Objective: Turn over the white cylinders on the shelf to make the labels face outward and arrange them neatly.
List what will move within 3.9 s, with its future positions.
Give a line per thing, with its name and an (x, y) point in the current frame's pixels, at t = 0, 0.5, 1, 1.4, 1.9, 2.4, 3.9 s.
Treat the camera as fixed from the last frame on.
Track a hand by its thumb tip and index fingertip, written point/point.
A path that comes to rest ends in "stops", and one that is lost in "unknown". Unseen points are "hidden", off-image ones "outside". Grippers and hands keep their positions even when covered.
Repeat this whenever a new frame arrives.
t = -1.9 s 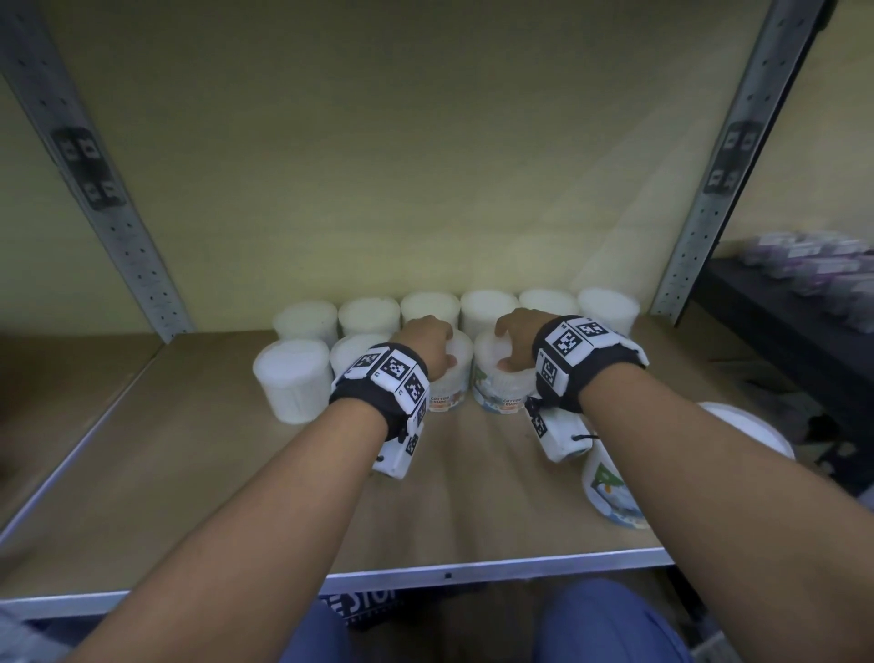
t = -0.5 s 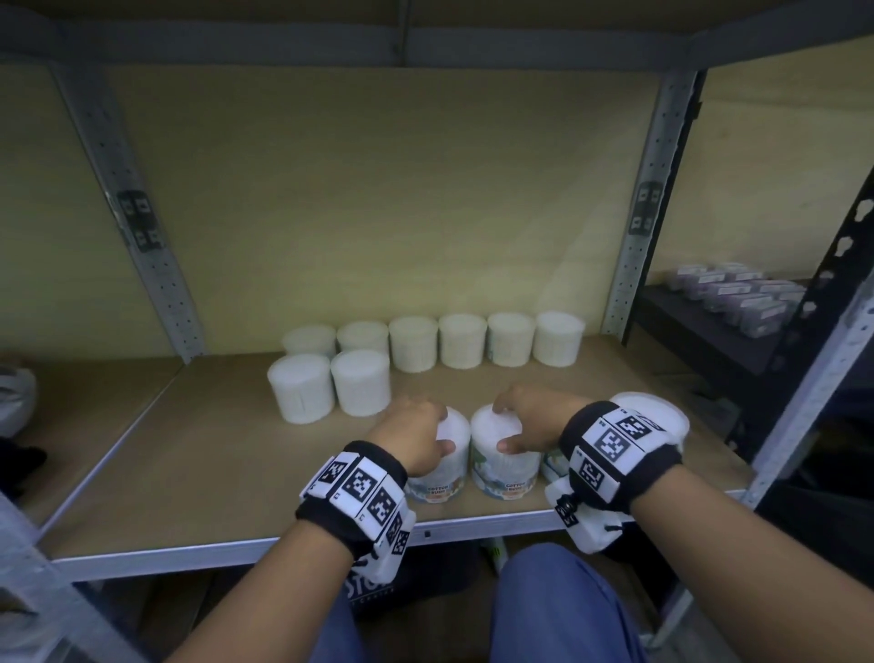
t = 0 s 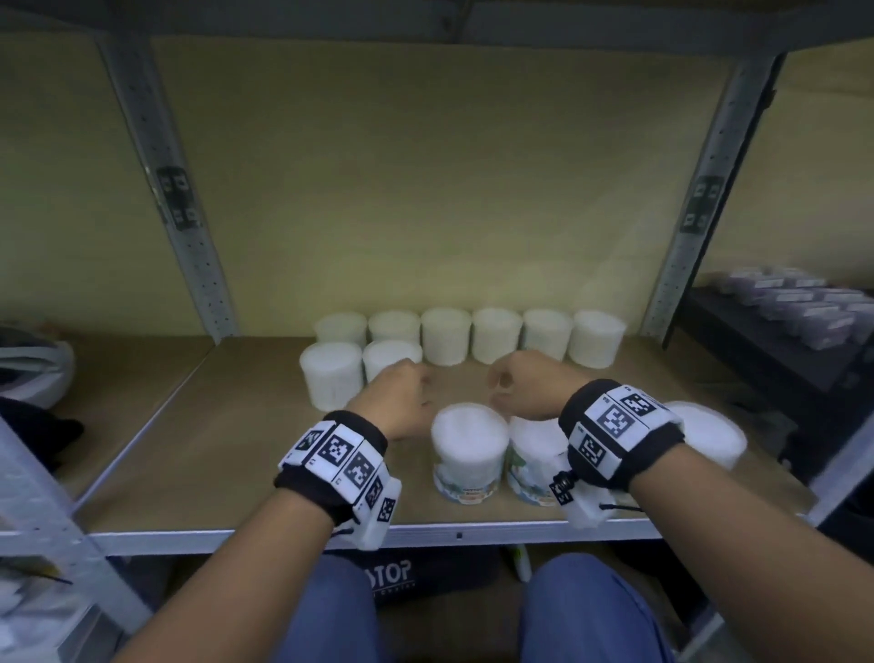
white cylindrical tub with label: (388, 361) (390, 371) (395, 375) stops
left hand: (435, 398)/(434, 372) (352, 353)/(343, 335) (345, 358)/(334, 343) stops
right hand: (491, 399)/(489, 384) (384, 347)/(396, 336) (378, 361)/(398, 341) (392, 364)/(395, 341) (376, 361)/(396, 339) (397, 364)/(380, 342) (396, 368)/(383, 340)

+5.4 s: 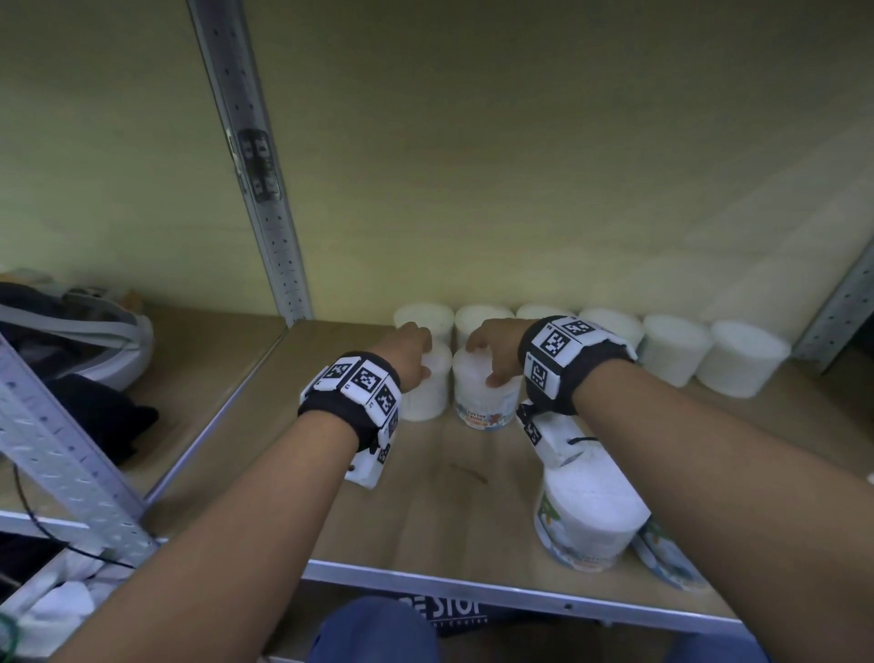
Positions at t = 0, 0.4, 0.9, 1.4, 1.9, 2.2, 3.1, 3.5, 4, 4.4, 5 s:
white cylindrical tub with label: (426, 383) (425, 383) (427, 382) (426, 382) (422, 383) (425, 382) (420, 385) (404, 424) (396, 484) (401, 495) (410, 495)
white cylindrical tub with label: (485, 388) (485, 389) (484, 388) (484, 389) (484, 389) (483, 388) (482, 393) (479, 429) (483, 490) (490, 503) (494, 495)
left hand: (426, 364)/(425, 341) (425, 359)/(428, 339) (433, 366)/(430, 343) (439, 357)/(415, 341) (413, 360)/(440, 339) (441, 359)/(417, 341) (422, 364)/(433, 335) (408, 406)/(421, 372) (401, 463)/(418, 420) (405, 475)/(425, 431) (511, 395)/(507, 358)
right hand: (487, 377)/(472, 339) (487, 379)/(469, 341) (488, 391)/(467, 344) (493, 389)/(468, 344) (489, 392)/(466, 348) (489, 391)/(467, 347) (483, 399)/(466, 352) (483, 438)/(454, 377) (495, 484)/(461, 424) (504, 502)/(467, 441) (609, 385)/(597, 361)

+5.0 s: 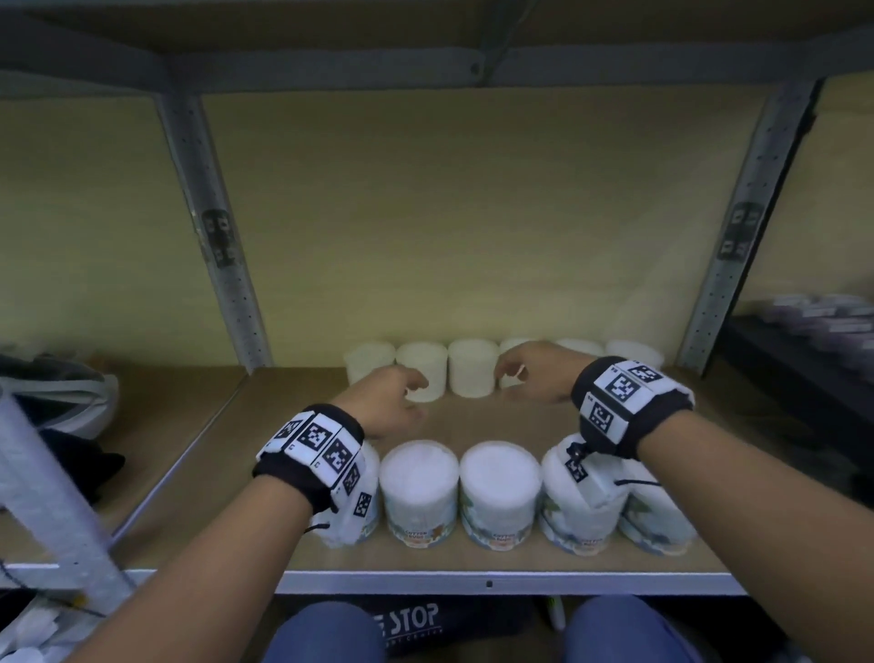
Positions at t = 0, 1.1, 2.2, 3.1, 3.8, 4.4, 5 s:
white cylindrical tub with label: (579, 349) (582, 366) stops
white cylindrical tub with label: (635, 354) (629, 371) stops
left hand: (427, 408)/(426, 380) (585, 350)/(567, 340) (590, 355)/(577, 339) stops
right hand: (501, 393)/(496, 376) (620, 348)/(632, 337) (617, 353)/(629, 337) (616, 352)/(628, 334) (614, 356)/(627, 336) (615, 347)/(626, 331) (642, 360)/(617, 343)

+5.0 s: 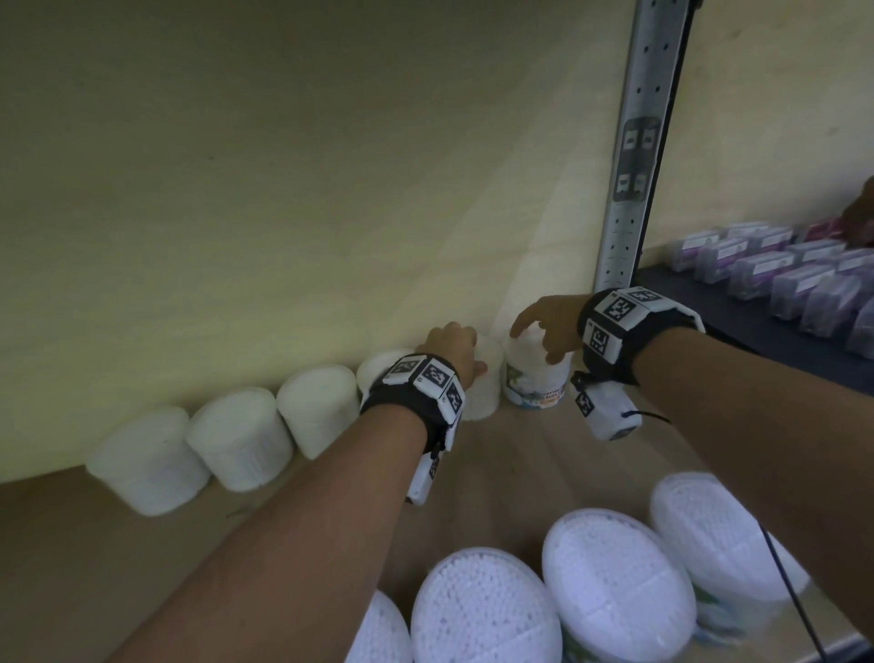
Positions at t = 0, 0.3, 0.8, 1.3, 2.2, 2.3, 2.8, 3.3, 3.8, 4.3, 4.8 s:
white cylindrical tub with label: (481, 380) (480, 380) (472, 385) (476, 385) (476, 387) (476, 387) (476, 385) (474, 384) (474, 386) (507, 439) (539, 479)
white cylindrical tub with label: (535, 372) (534, 372) (536, 372) (536, 372) (536, 373) (536, 373) (536, 372) (536, 373) (539, 376) (589, 422) (633, 458)
left hand: (483, 361)/(467, 343) (482, 363)/(467, 344) (450, 357)/(491, 348) (497, 363)/(462, 343) (500, 363)/(467, 340) (496, 364)/(469, 338) (497, 358)/(471, 335) (485, 363)/(478, 334) (483, 369)/(486, 340) (533, 431)/(533, 383) (567, 486)/(566, 429)
right hand: (549, 353)/(516, 333) (525, 357)/(522, 324) (528, 357)/(523, 325) (527, 358)/(523, 324) (527, 357)/(521, 325) (527, 357)/(522, 323) (526, 357)/(522, 325) (525, 357)/(522, 324) (530, 355)/(526, 325) (598, 404)/(572, 365) (644, 467)/(600, 403)

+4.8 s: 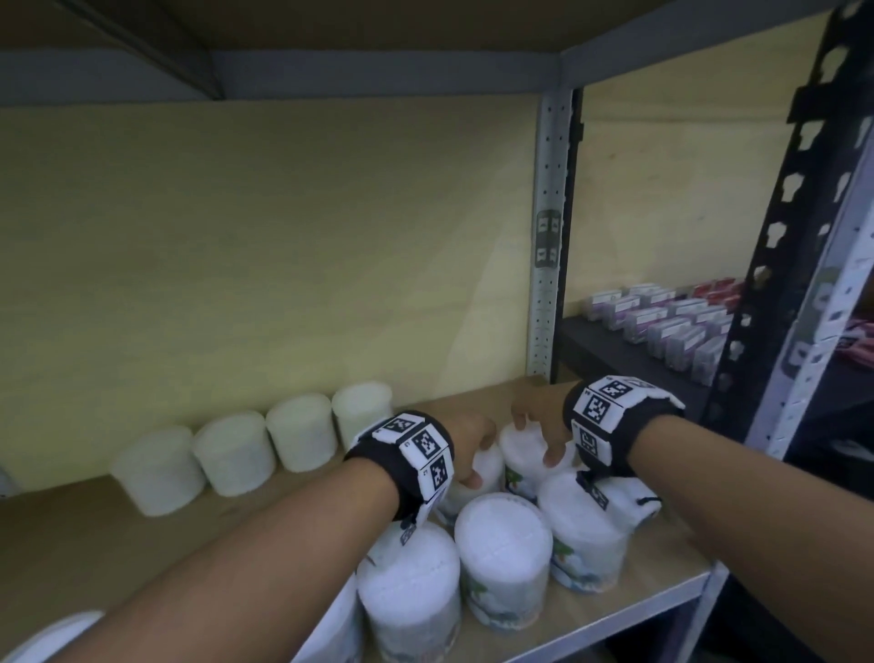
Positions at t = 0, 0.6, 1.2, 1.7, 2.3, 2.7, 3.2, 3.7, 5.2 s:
white cylindrical tub with label: (363, 411) (363, 411) (363, 411) (344, 419) stops
left hand: (480, 477)/(485, 438) (462, 462)/(469, 423) (309, 417)/(306, 391) (299, 418)/(298, 399) stops
right hand: (539, 464)/(515, 419) (517, 442)/(504, 409) (376, 399)/(383, 378) (347, 410)/(366, 392) (373, 404)/(354, 394) (352, 408)/(361, 381) (342, 404)/(358, 380) (366, 398)/(347, 390) (357, 412)/(352, 386)

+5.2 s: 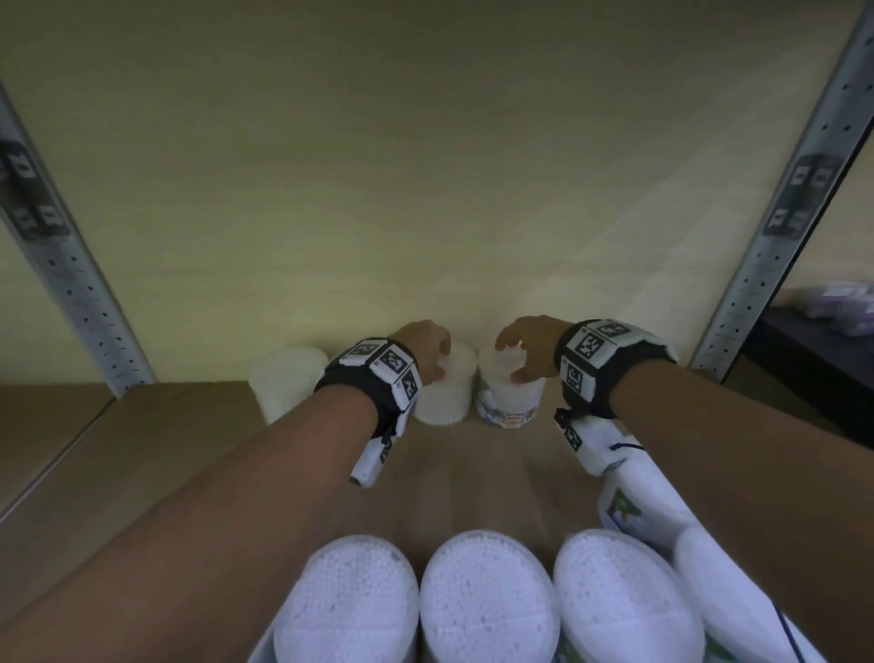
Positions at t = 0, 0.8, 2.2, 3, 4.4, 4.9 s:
white cylindrical tub with label: (445, 387) (446, 388) (450, 384) (448, 413) (465, 486) (465, 487)
white cylindrical tub with label: (509, 387) (511, 388) (509, 387) (520, 414) (566, 491) (552, 520)
left hand: (441, 368)/(444, 349) (465, 366)/(441, 345) (465, 359)/(436, 345) (465, 393)/(454, 366) (461, 462)/(443, 420) (311, 399)/(310, 358)
right hand: (509, 373)/(499, 341) (509, 376)/(499, 344) (508, 377)/(499, 343) (524, 397)/(509, 361) (547, 458)/(539, 419) (435, 396)/(420, 364)

